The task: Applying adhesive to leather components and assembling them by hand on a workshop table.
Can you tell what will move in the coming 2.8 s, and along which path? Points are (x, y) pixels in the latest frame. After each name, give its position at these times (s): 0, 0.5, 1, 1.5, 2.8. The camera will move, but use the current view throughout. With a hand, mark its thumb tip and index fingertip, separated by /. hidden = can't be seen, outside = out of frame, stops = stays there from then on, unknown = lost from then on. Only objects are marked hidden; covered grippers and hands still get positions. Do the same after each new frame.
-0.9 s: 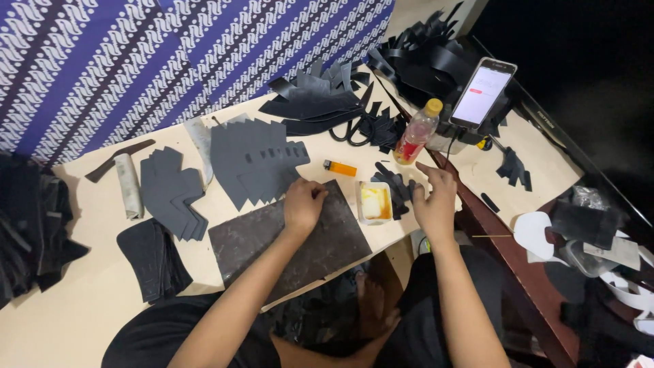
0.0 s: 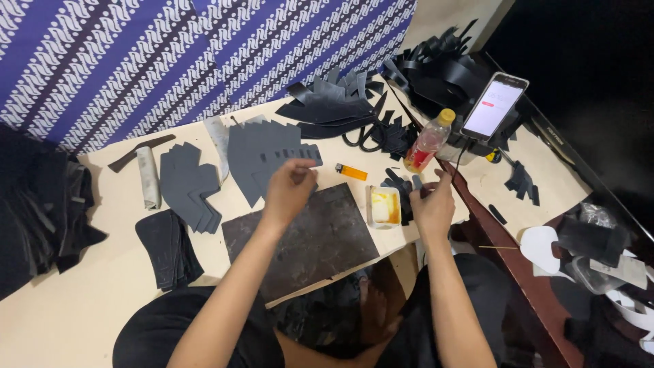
small dark leather strip: (417, 183) (367, 209) (360, 210) stops
left hand: (315, 174)/(316, 166) (364, 207)/(363, 204) (358, 212)/(358, 208) stops
right hand: (419, 193)/(437, 172) (374, 217)/(389, 180) (380, 217)/(379, 202) (381, 217)/(367, 207) (397, 218)/(379, 214)

